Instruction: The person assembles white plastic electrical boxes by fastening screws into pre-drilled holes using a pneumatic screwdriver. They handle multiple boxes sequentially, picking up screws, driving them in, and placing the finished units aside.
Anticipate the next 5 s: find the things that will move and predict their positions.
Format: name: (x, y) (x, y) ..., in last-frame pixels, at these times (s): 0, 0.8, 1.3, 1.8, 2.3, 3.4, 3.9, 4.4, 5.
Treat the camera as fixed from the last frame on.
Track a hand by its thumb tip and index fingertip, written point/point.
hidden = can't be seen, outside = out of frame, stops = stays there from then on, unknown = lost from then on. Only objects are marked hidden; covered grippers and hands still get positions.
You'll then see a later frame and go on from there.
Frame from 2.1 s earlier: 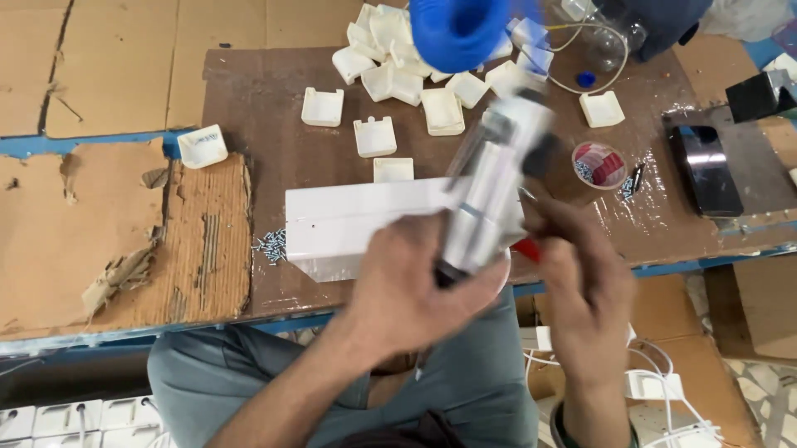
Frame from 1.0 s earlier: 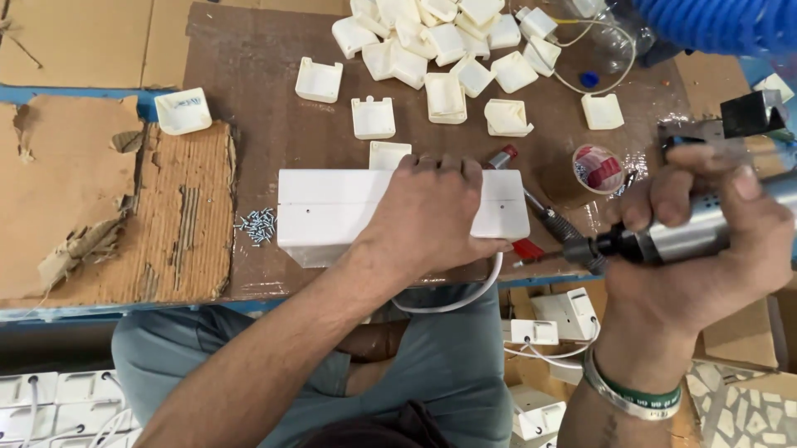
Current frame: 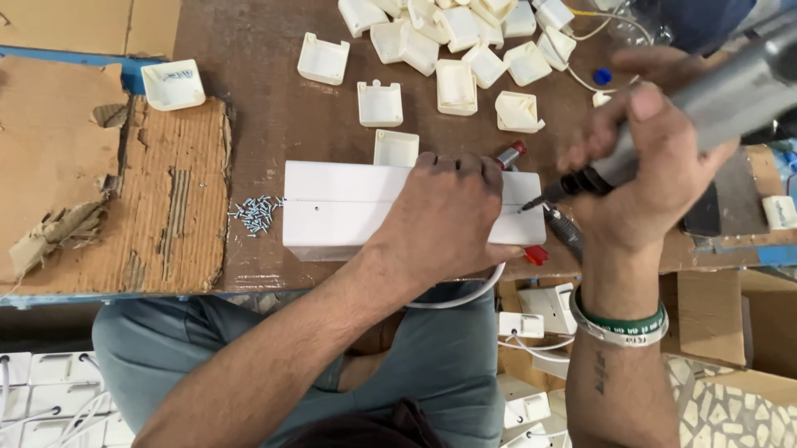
silver pneumatic screwdriver with blue coiled hose: (691, 115) (686, 166) (695, 142) (684, 164) (686, 154) hidden hidden hidden (622, 301)
large white electrical box with cable: (412, 209) (415, 208) (408, 210) (415, 208) (412, 205) (452, 199) (410, 210) stops
left hand: (518, 260)/(474, 171) (525, 257)/(485, 180) (513, 209)/(521, 205) (518, 216)/(515, 209) (514, 214)/(506, 209) (543, 250)/(539, 228) (185, 172)/(184, 157) (179, 145)/(179, 133) (240, 203)/(237, 206)
right hand: (650, 108)/(628, 87) (686, 146)/(676, 110) (640, 135)/(639, 125) (602, 146)/(624, 113) (627, 145)/(633, 133) outside/(756, 185) unknown

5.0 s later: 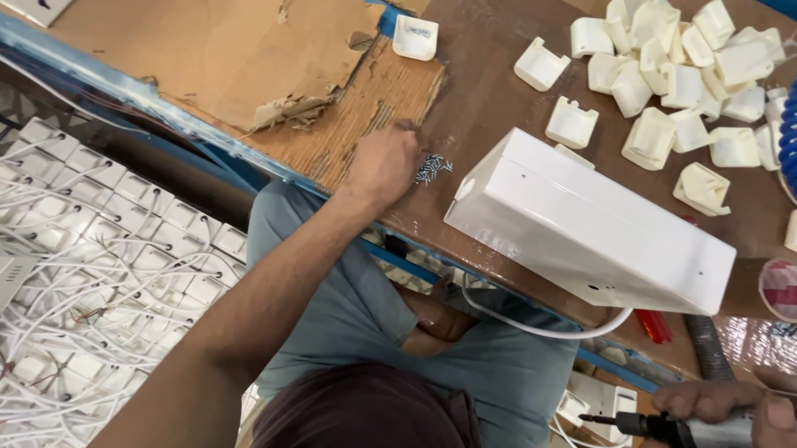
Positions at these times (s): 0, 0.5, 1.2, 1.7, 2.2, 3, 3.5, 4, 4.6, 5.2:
silver pneumatic screwdriver with blue coiled hose: (722, 436) (737, 430) (733, 427) (750, 441) (763, 428) outside outside outside outside outside
small silver screw: hidden hidden hidden hidden (540, 358) (637, 362) (720, 274) hidden hidden hidden
left hand: (419, 152)/(412, 153) (417, 153)/(411, 155) (423, 165)/(429, 157) (443, 225)/(440, 221) (539, 360)/(546, 354) (624, 366)/(659, 329) (690, 282)/(757, 235) (705, 275)/(758, 221) (706, 275)/(752, 210) (681, 272)/(747, 217)
right hand: (768, 402)/(711, 403) (768, 390)/(712, 404) (782, 398)/(772, 370) (768, 416)/(756, 402) (683, 382)/(787, 372) outside outside outside outside outside

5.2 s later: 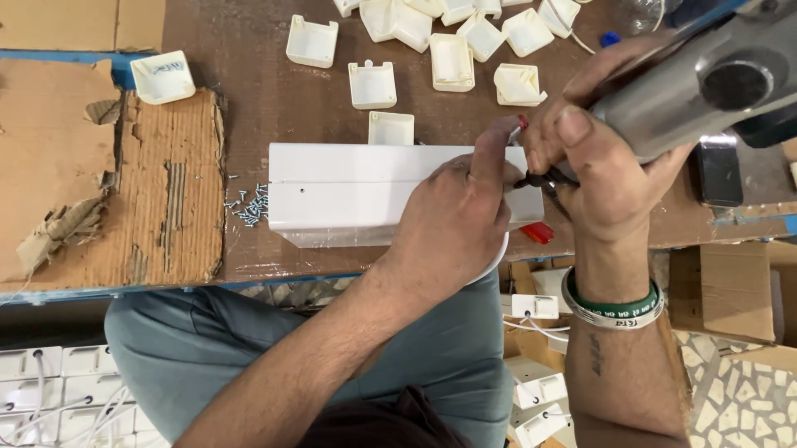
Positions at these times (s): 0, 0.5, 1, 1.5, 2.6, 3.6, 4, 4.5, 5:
silver pneumatic screwdriver with blue coiled hose: (679, 100) (676, 104) (683, 102) (695, 110) hidden (532, 325) (548, 293) (488, 306) (485, 274)
large white electrical box with cable: (405, 193) (406, 193) (405, 191) (405, 191) (344, 238) stops
small silver screw: hidden hidden hidden hidden hidden (373, 353) (367, 346) (366, 339) (341, 337)
left hand: (493, 198)/(504, 124) (494, 201)/(507, 123) (493, 202)/(507, 123) (496, 203)/(508, 123) (225, 216)/(228, 214) (356, 363)/(372, 342) (358, 358)/(367, 342) (361, 349)/(360, 322) (344, 343)/(324, 296)
right hand: (562, 114)/(592, 84) (559, 111)/(589, 80) (577, 116)/(597, 91) (599, 114)/(620, 89) unknown

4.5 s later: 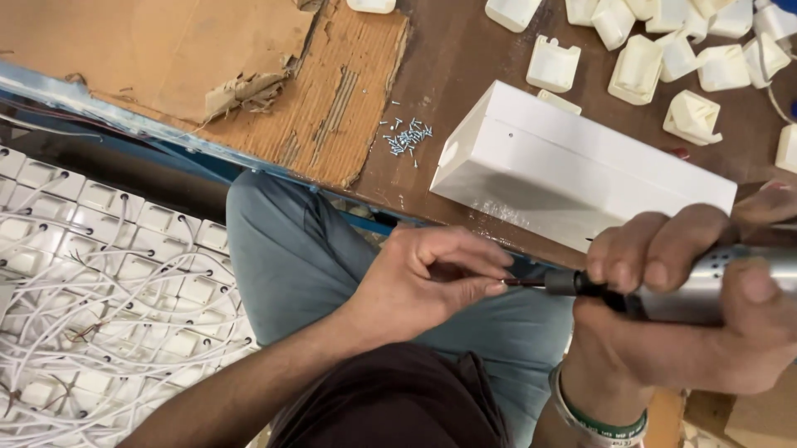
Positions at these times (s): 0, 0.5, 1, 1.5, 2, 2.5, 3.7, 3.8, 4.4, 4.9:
silver pneumatic screwdriver with blue coiled hose: (704, 286) (696, 257) (706, 82) (678, 84) (644, 62) (634, 54) (689, 17) outside outside outside
large white electrical box with cable: (579, 177) (579, 177) (579, 177) (573, 174) (564, 172) (565, 171) (576, 177) (577, 184) (604, 199) (592, 201)
small silver screw: (689, 212) (689, 212) (689, 212) hidden hidden hidden hidden hidden (726, 243) (714, 246)
small silver screw: (503, 281) (501, 266) (519, 141) (505, 140) hidden hidden hidden hidden (488, 170) (474, 174)
left hand: (496, 288)/(503, 264) (490, 275)/(496, 225) (517, 155)/(499, 72) (543, 153)/(522, 90) (526, 138)/(503, 128) (523, 142)/(501, 127) (521, 136)/(510, 115) (521, 139)/(515, 108) (518, 165)/(506, 134) (505, 170)/(491, 142)
right hand: (711, 260)/(724, 215) (750, 239)/(722, 200) (732, 82)/(659, 67) (698, 64)/(632, 107) (629, 72)/(627, 52) (622, 64)/(630, 2) (613, 58)/(587, 48) (609, 20)/(597, 21) (789, 166)/outside (747, 186)/(795, 179)

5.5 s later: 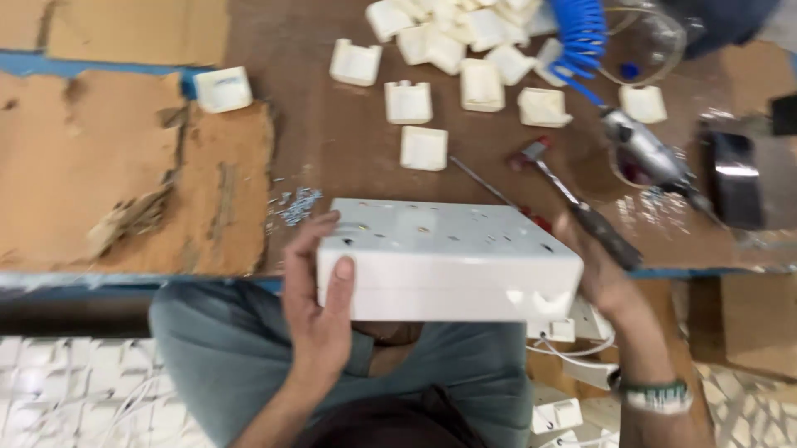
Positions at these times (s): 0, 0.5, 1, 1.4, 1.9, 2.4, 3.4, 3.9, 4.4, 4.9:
silver pneumatic screwdriver with blue coiled hose: (650, 159) (650, 159) (650, 159) (650, 159) (650, 159) (650, 159) (650, 159) (628, 112) (629, 181) (629, 317)
large white electrical box with cable: (448, 261) (433, 287) (442, 193) (439, 197) (440, 217) (454, 198) (421, 199) (444, 188) stops
left hand: (343, 263)/(326, 228) (359, 318)/(346, 274) (371, 244)/(336, 158) (479, 243)/(440, 126) (477, 269)/(444, 171) (481, 250)/(444, 163) (470, 244)/(435, 154) (477, 238)/(445, 154) (260, 212)/(254, 200) (268, 206)/(263, 198)
right hand: (577, 236)/(558, 219) (499, 296)/(522, 248) (488, 248)/(537, 185) (571, 175)/(556, 147) (599, 211)/(540, 180) (588, 191)/(539, 175) (551, 163)/(537, 154) (587, 152)/(599, 128) unknown

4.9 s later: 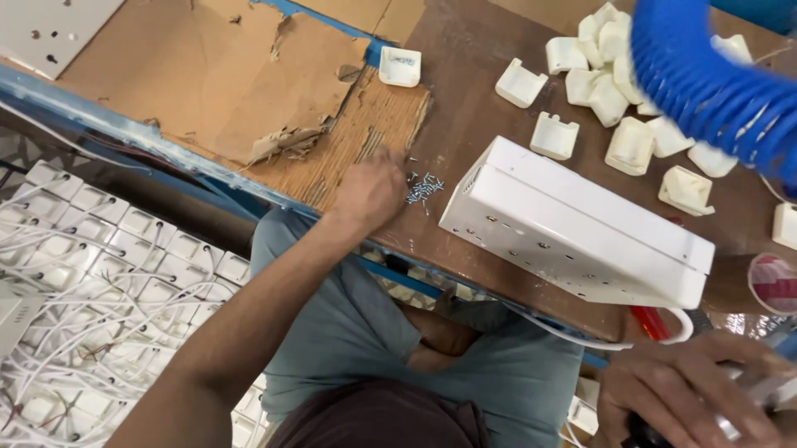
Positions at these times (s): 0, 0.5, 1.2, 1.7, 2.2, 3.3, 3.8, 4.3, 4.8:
silver pneumatic screwdriver with blue coiled hose: (735, 417) (691, 336) (684, 328) (672, 324) (648, 318) (647, 151) (607, 115) (600, 111) (612, 119)
large white electrical box with cable: (575, 227) (575, 227) (575, 227) (575, 227) (575, 227) (578, 245) (573, 241) stops
small silver screw: hidden (470, 283) (469, 282) (471, 285) (475, 285) (502, 185) (479, 172) hidden hidden
left hand: (392, 173)/(390, 164) (451, 281)/(462, 274) (449, 279)/(462, 274) (453, 284)/(465, 277) (460, 288)/(467, 278) (527, 205)/(509, 157) (514, 197)/(504, 170) stops
right hand: (764, 418)/(767, 367) (727, 407)/(724, 371) outside unknown

